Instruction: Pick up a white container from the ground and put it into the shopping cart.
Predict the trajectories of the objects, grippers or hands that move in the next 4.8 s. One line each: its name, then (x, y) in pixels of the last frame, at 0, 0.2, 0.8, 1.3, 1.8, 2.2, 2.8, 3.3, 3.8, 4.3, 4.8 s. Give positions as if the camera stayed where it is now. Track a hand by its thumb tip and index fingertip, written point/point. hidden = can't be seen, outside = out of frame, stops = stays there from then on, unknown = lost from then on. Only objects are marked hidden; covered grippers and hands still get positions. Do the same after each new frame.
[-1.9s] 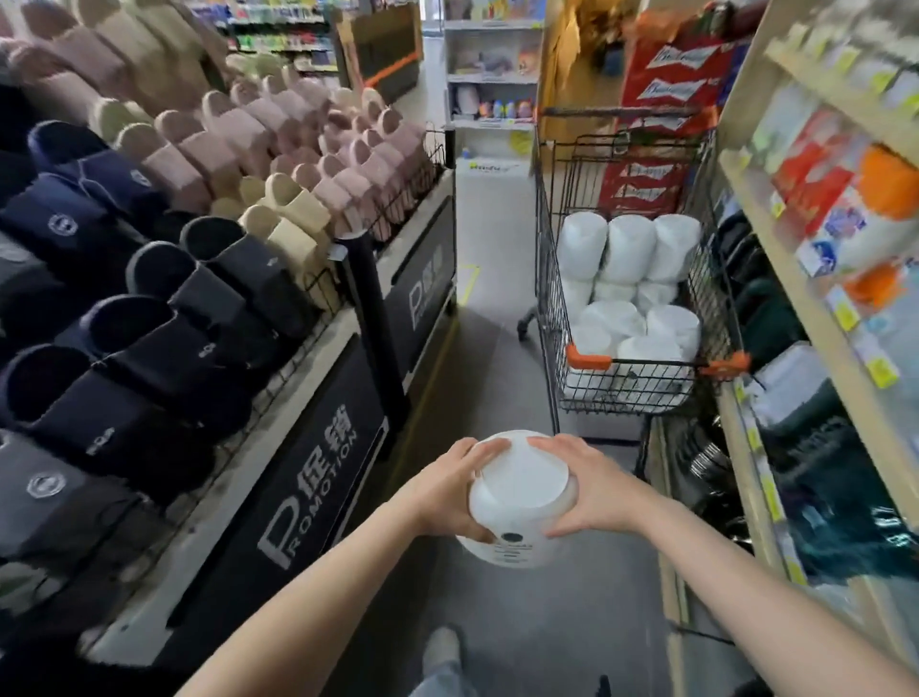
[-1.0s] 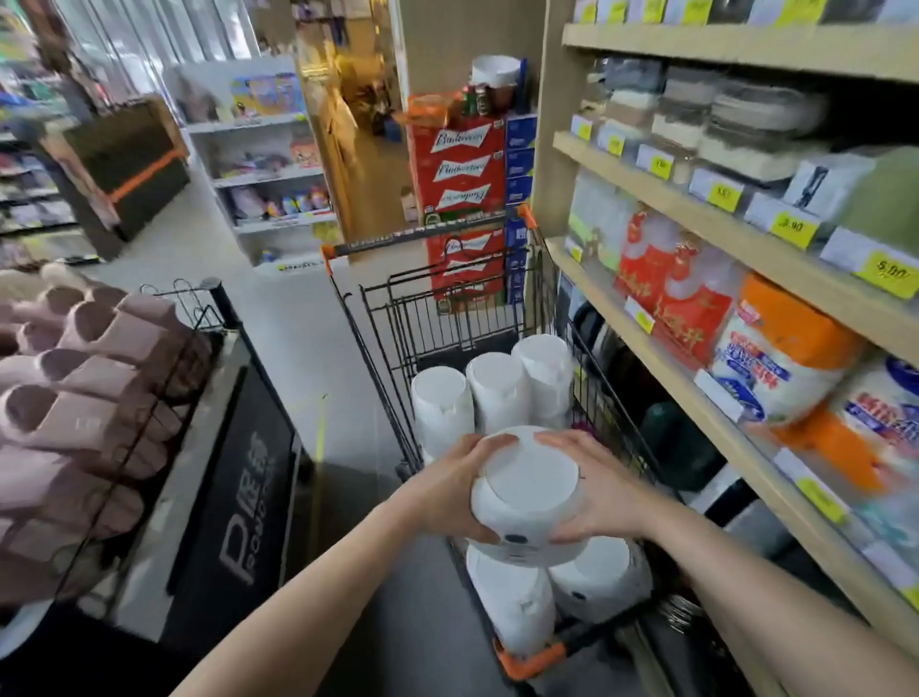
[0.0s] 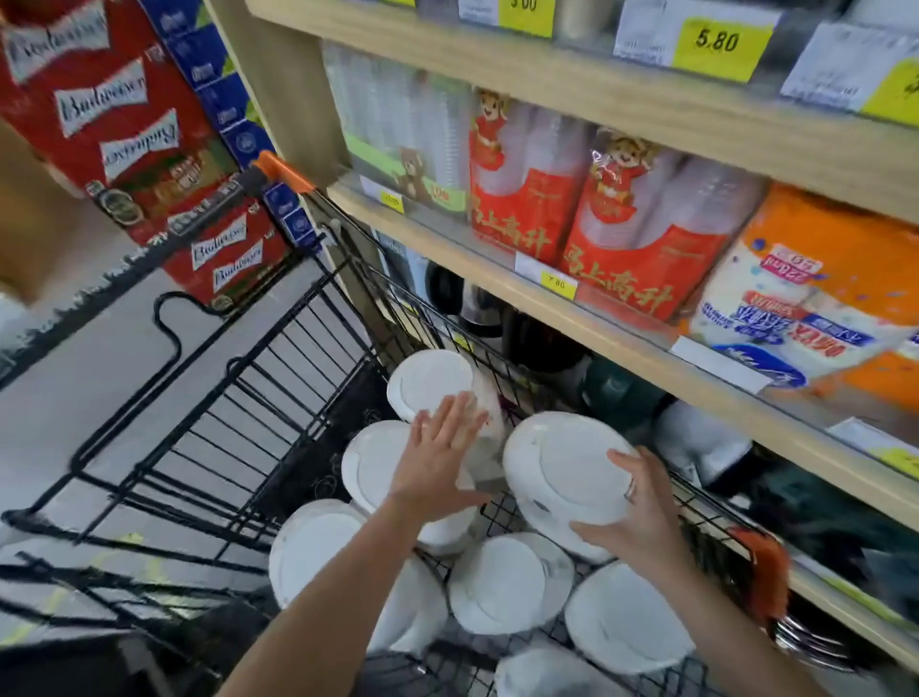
white plastic detergent container: (572, 481) (579, 486) (584, 504) (575, 487) stops
left hand: (493, 488)/(485, 403) (489, 492)/(484, 406) (609, 468)/(613, 413) outside unknown
right hand: (571, 529)/(603, 453) (576, 536)/(610, 456) (677, 552)/(694, 473) outside unknown

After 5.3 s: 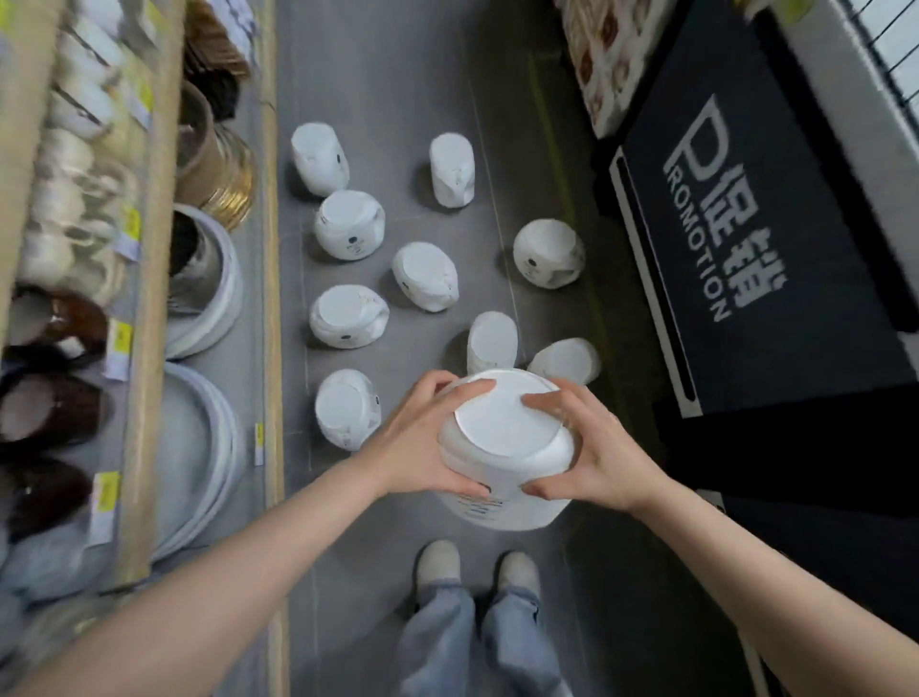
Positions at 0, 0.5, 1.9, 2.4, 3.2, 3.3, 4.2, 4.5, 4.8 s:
white plastic detergent container: (505, 448) (382, 454) hidden hidden hidden hidden hidden hidden hidden
left hand: (482, 494)/(492, 383) (261, 470)/(229, 331) unknown
right hand: (525, 484)/(521, 400) (297, 398)/(326, 262) unknown

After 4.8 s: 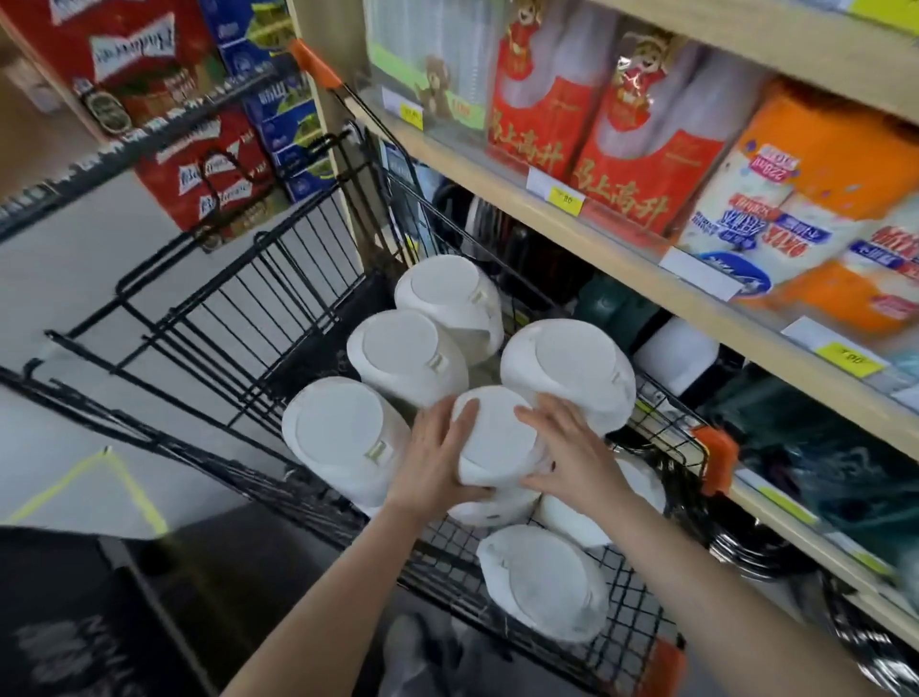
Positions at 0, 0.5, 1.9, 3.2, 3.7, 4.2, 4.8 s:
left hand: (496, 498)/(471, 402) (471, 443)/(451, 381) outside unknown

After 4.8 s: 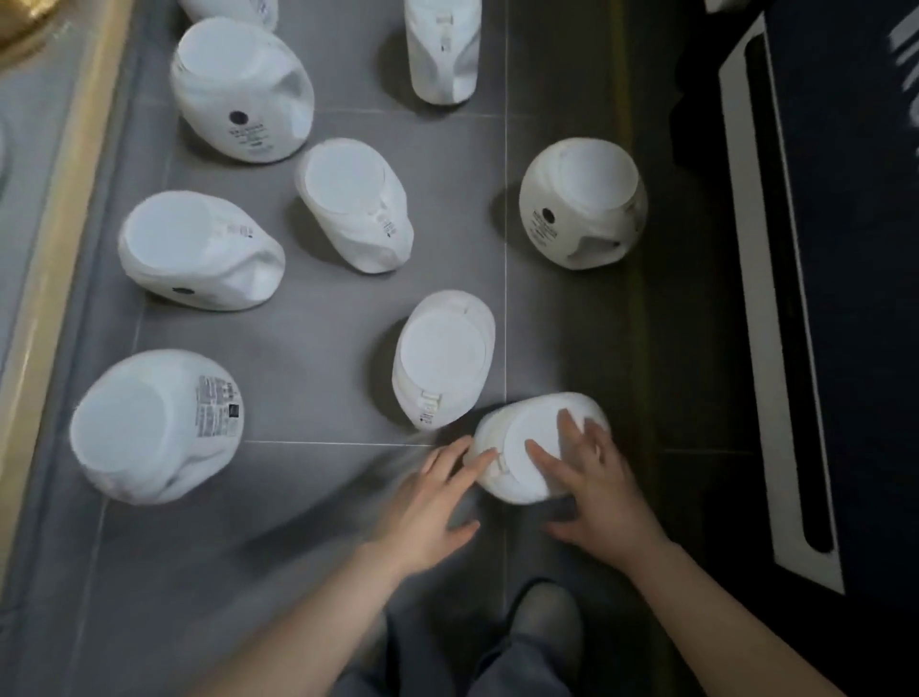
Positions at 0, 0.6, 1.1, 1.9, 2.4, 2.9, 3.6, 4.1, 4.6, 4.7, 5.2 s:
white plastic detergent container: (537, 447) (471, 514) (355, 561) hidden hidden hidden hidden hidden hidden hidden hidden
left hand: (481, 513)/(496, 439) (453, 572)/(450, 488) (304, 672)/(320, 457) unknown
right hand: (544, 515)/(526, 434) (491, 552)/(472, 462) (396, 654)/(396, 442) unknown

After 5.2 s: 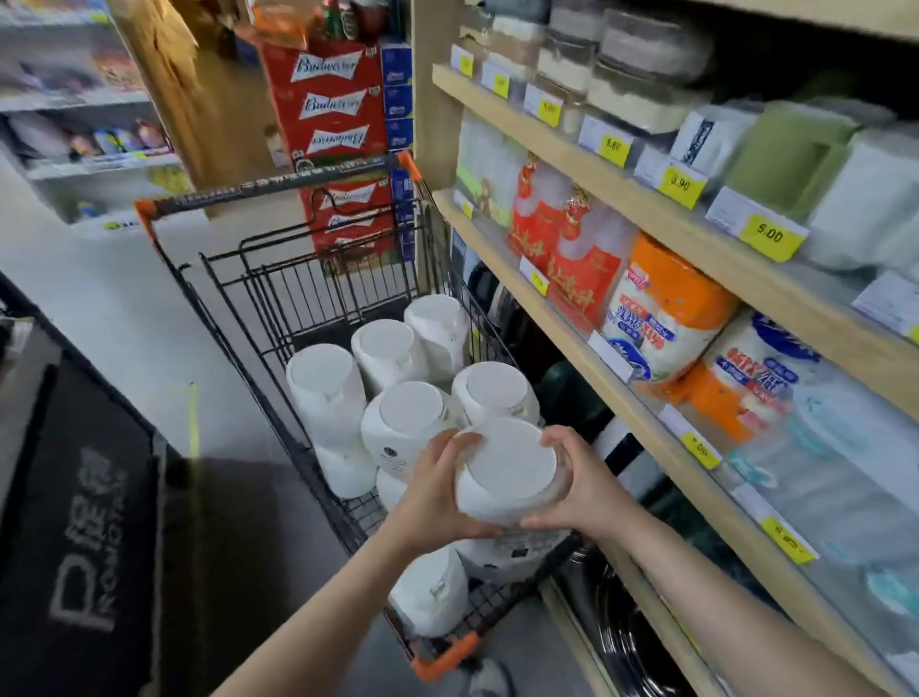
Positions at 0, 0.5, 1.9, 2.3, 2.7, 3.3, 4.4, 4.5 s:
left hand: (507, 525)/(481, 432) (514, 510)/(488, 439) outside unknown
right hand: (519, 522)/(534, 442) (523, 514)/(532, 446) outside unknown

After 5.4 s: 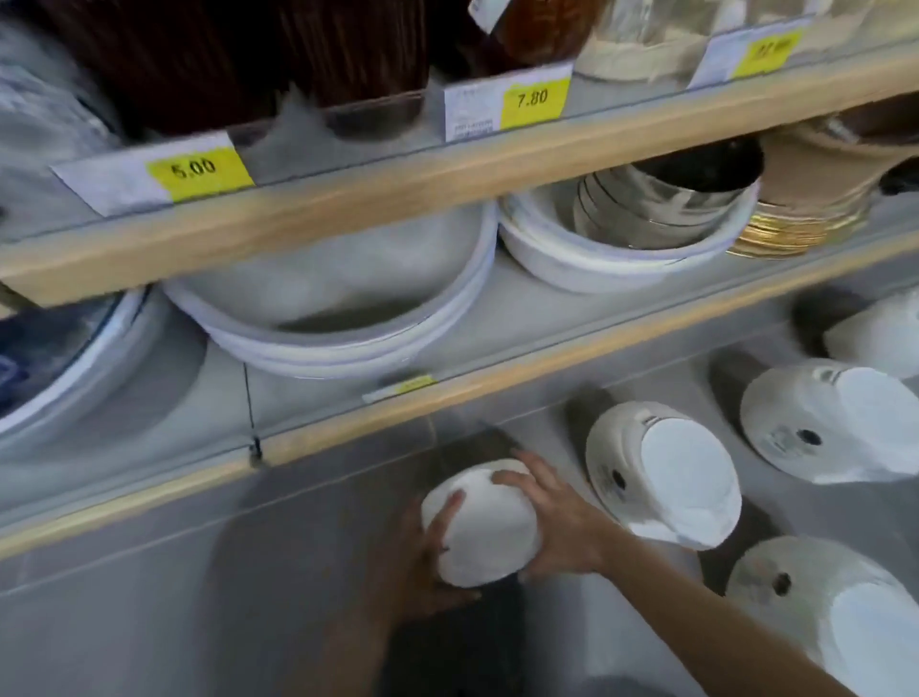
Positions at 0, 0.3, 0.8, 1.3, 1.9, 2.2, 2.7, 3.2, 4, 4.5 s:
white plastic detergent container: (481, 522) (478, 517) (325, 576) hidden hidden hidden hidden hidden hidden hidden
left hand: (496, 593)/(468, 490) (470, 570)/(462, 473) unknown
right hand: (510, 568)/(494, 467) (488, 572)/(491, 458) unknown

